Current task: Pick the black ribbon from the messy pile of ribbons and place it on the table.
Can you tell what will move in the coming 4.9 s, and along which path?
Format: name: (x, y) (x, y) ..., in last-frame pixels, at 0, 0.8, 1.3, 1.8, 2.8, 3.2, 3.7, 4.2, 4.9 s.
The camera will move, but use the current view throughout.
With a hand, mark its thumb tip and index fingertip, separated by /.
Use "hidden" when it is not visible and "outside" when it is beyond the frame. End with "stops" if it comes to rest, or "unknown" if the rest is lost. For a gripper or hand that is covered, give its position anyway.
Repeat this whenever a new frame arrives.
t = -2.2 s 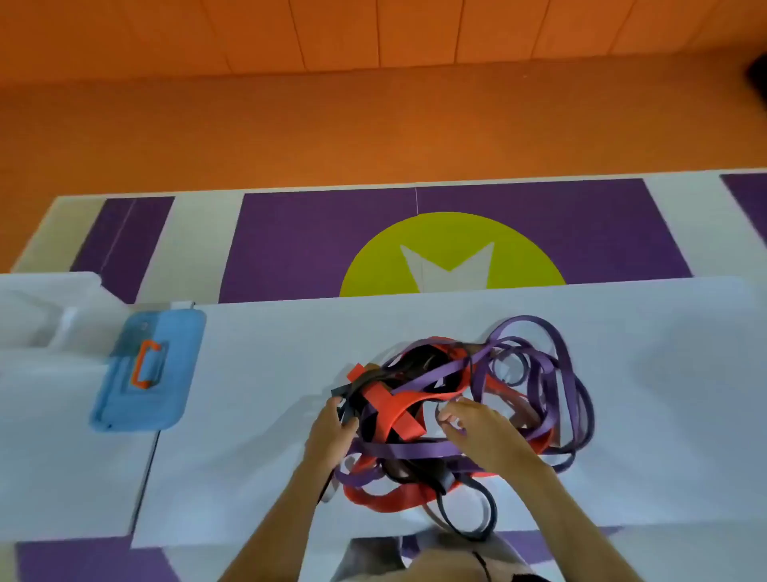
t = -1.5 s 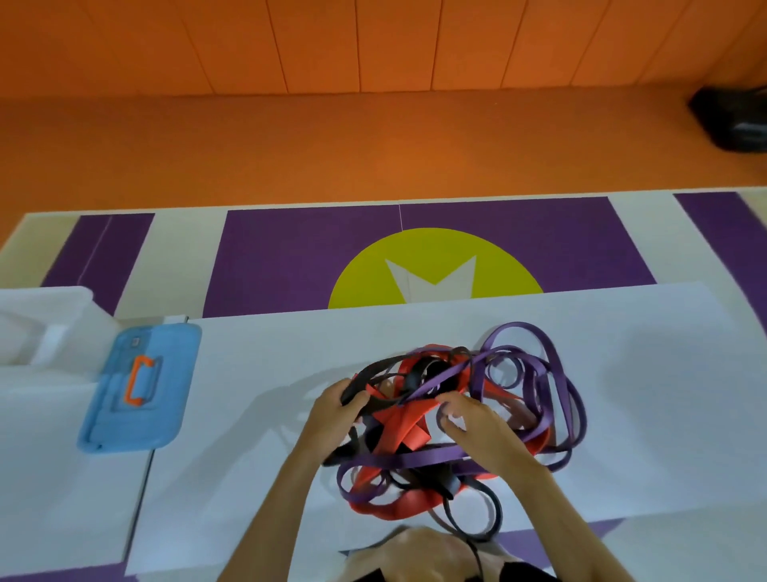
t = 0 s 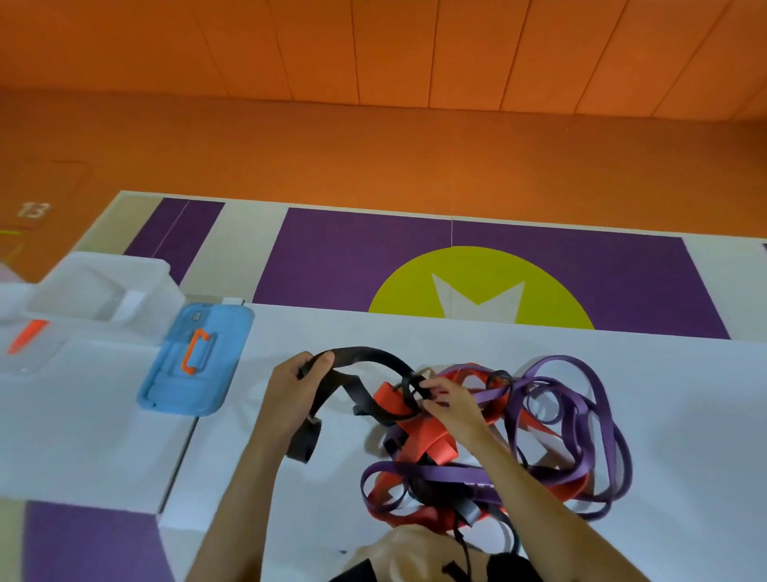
black ribbon: (360, 378) (417, 354) (446, 353) (435, 418) (526, 382) (493, 391) (409, 401) (371, 360) (378, 340)
red ribbon: (422, 438) (422, 438) (422, 438) (437, 452) (439, 440) (436, 447) (436, 447) (416, 444) (425, 460)
left hand: (328, 354)/(322, 383) (434, 326)/(416, 342) (387, 363)/(380, 377) (409, 403)/(384, 398) (377, 410)/(391, 402) (475, 406)/(463, 369) (417, 376)/(411, 363) (373, 341)/(382, 335) (371, 311)/(374, 295)
right hand: (425, 406)/(418, 388) (406, 379)/(418, 328) (492, 349)/(480, 333) (470, 414)/(451, 387) (587, 341)/(570, 344) (494, 351)/(503, 353) (471, 390)/(475, 371) (411, 429)/(413, 383) (427, 409)/(420, 404)

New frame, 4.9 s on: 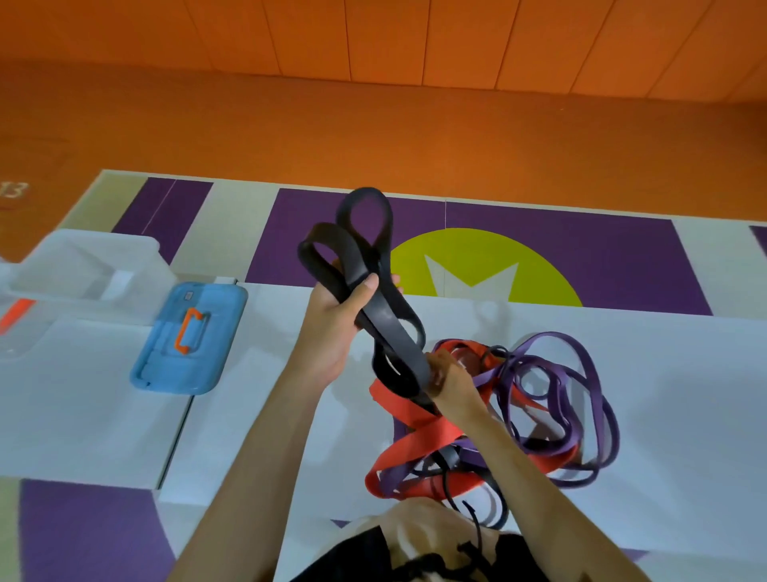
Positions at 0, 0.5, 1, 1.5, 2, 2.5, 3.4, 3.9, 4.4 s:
black ribbon: (378, 312) (361, 340) (343, 393) (335, 420) stops
red ribbon: (419, 432) (419, 432) (415, 418) (401, 414) (416, 386) (467, 357) (511, 384) (403, 371) (384, 414)
left hand: (371, 282)/(373, 266) (347, 304)/(333, 292) (294, 367)/(274, 350) (333, 411)/(305, 369) (421, 387)/(421, 367) (412, 338)/(398, 333) (452, 347)/(449, 344) (352, 321)/(359, 323) (406, 460)/(411, 429)
right hand: (424, 383)/(417, 378) (453, 363)/(448, 355) (472, 421)/(470, 418) (448, 413)/(451, 395) (469, 406)/(462, 391) (533, 411)/(573, 385) (444, 466)/(462, 379) (416, 407)/(420, 409) (371, 409)/(381, 404)

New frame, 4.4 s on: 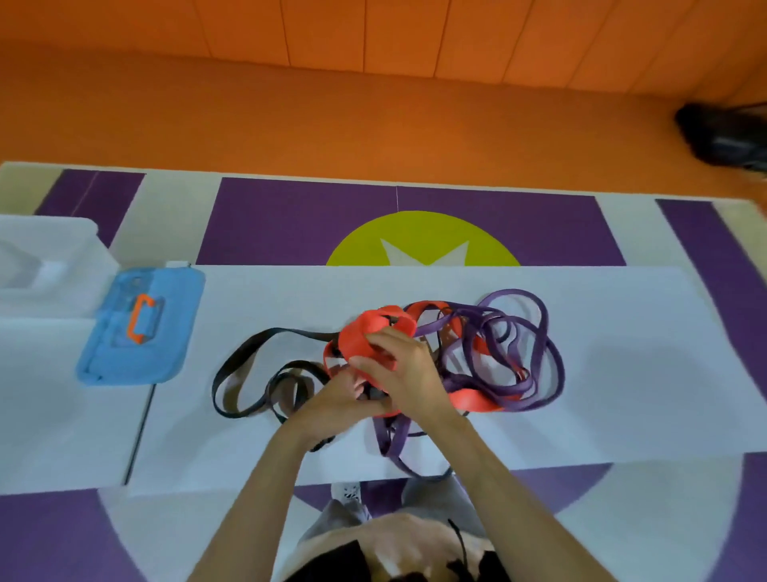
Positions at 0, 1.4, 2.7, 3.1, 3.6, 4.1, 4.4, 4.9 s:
red ribbon: (378, 342) (421, 321) (382, 306) (375, 299) (368, 304) (391, 300) (404, 302) (421, 304)
purple ribbon: (491, 354) (475, 346) (479, 340) (473, 350) (468, 344) (468, 351) (461, 352) (469, 343)
left hand: (395, 399)/(396, 371) (372, 279)/(361, 281) (331, 243)/(348, 245) (333, 237)/(353, 242) (323, 244)/(346, 246) (355, 228)/(370, 239) (375, 235)/(394, 242) (398, 233)/(399, 245)
right hand: (357, 355)/(366, 351) (544, 318)/(538, 327) (515, 293)/(527, 284) (484, 348)/(482, 360) (465, 359)/(457, 340) (501, 362)/(498, 356) (523, 341)/(551, 339) (516, 303)/(521, 290)

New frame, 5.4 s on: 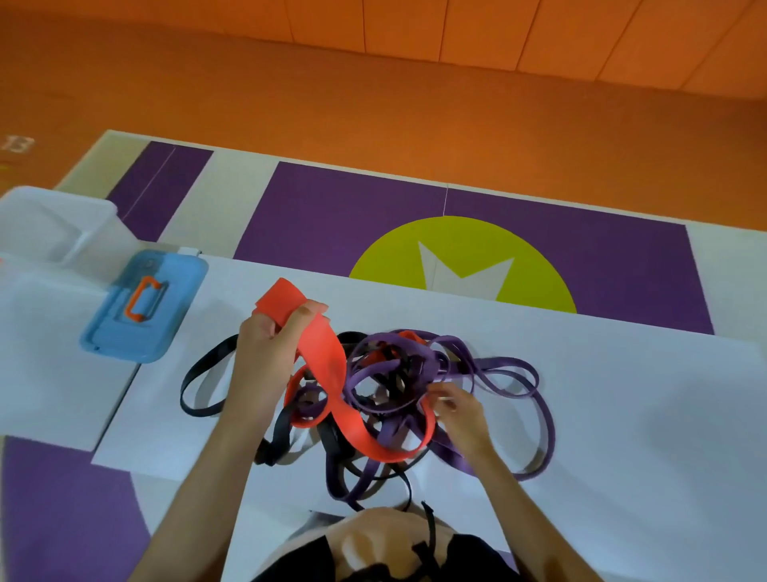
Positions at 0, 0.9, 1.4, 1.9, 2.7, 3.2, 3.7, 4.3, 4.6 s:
red ribbon: (330, 374) (318, 409) (291, 387) stops
purple ribbon: (425, 384) (417, 388) (421, 390) (421, 392) (424, 394) (452, 391) (445, 407) stops
left hand: (317, 303)/(311, 327) (318, 373)/(289, 337) (363, 386)/(376, 376) (406, 371)/(410, 389) (419, 392)/(430, 393) (376, 366)/(384, 383) (381, 388)/(379, 388) (391, 391)/(376, 406) (389, 405)/(384, 415)
right hand: (433, 402)/(425, 394) (441, 394)/(448, 381) (444, 393)/(442, 390) (438, 394)/(427, 390) (416, 437)/(417, 382) (517, 409)/(514, 396) (499, 414)/(495, 422) (503, 408)/(494, 410) (488, 392)/(488, 383)

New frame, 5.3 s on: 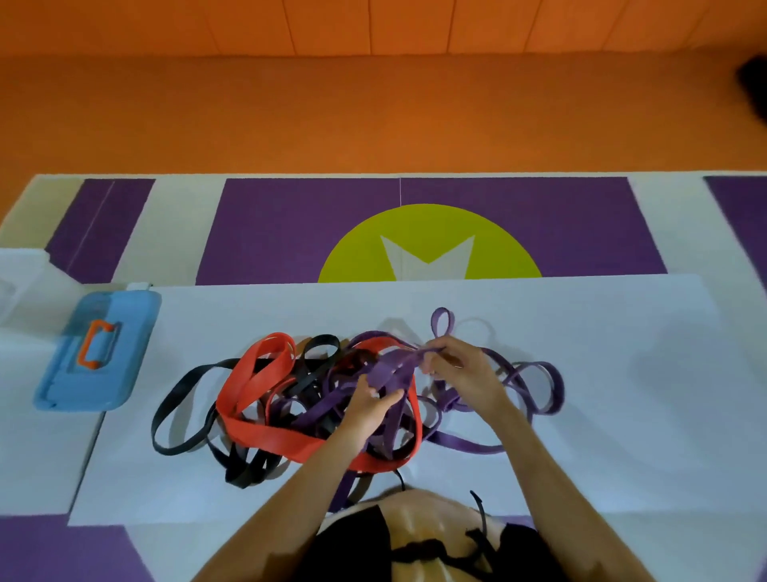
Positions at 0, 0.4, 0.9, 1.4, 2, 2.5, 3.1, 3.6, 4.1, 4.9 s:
red ribbon: (266, 406) (266, 406) (266, 406) (266, 406) (266, 406) (266, 406) (271, 409) (277, 415) (287, 421) (280, 410)
purple ribbon: (413, 384) (414, 395) (409, 392) (405, 390) (404, 390) (399, 390) (413, 383) (429, 385) (439, 377) (419, 394)
left hand: (397, 393)/(388, 379) (363, 413)/(381, 400) (335, 452)/(339, 434) (337, 433)/(337, 418) (316, 403)/(312, 401) (355, 439)/(343, 449) (360, 463)/(362, 465) (399, 459)/(357, 475) (364, 430)/(356, 447) (353, 454)/(341, 461)
right hand: (428, 359)/(421, 355) (436, 399)/(425, 411) (434, 393)/(435, 400) (427, 394)/(443, 406) (456, 420)/(460, 429) (459, 384)/(448, 374) (492, 402)/(488, 365) (502, 382)/(500, 388) (532, 363)/(520, 359) (460, 381)/(444, 355)

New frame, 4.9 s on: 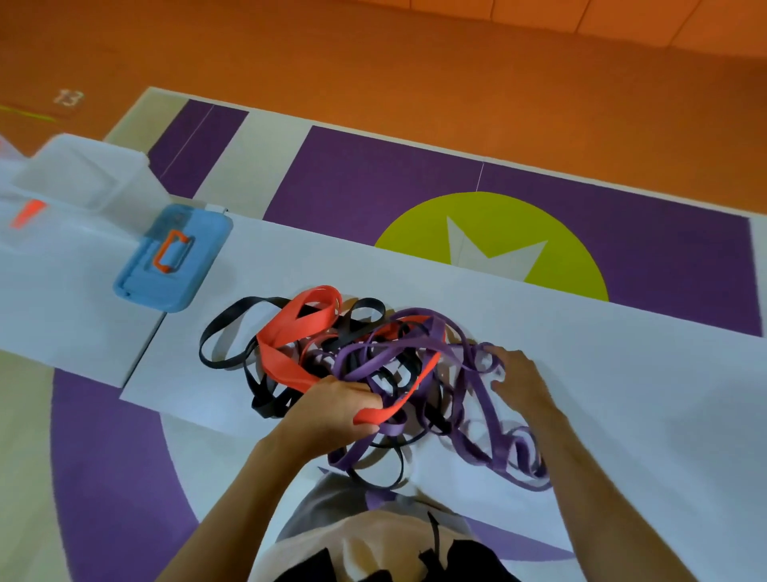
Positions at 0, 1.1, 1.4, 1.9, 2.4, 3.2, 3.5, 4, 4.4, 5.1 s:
red ribbon: (314, 358) (294, 349) (300, 344) (304, 344) (274, 349) (301, 348) (335, 351) (333, 326) (333, 310) (312, 327)
purple ribbon: (449, 384) (438, 391) (439, 387) (455, 368) (382, 342) (381, 388) stops
left hand: (374, 421)/(361, 423) (369, 408)/(347, 397) (372, 406)/(345, 390) (388, 413)/(381, 403) (367, 427)/(342, 416) (384, 386)/(374, 398) (380, 374)/(389, 342) (378, 336)/(400, 359) (322, 318)/(319, 320) (340, 273)/(353, 244)
right hand: (496, 384)/(486, 354) (453, 445)/(481, 388) (473, 438)/(492, 398) (495, 333)/(494, 330) (385, 329)/(400, 322) (428, 379)/(441, 374) (461, 350)/(478, 338) (441, 311)/(436, 295) (407, 295)/(409, 272) (379, 268)/(373, 250)

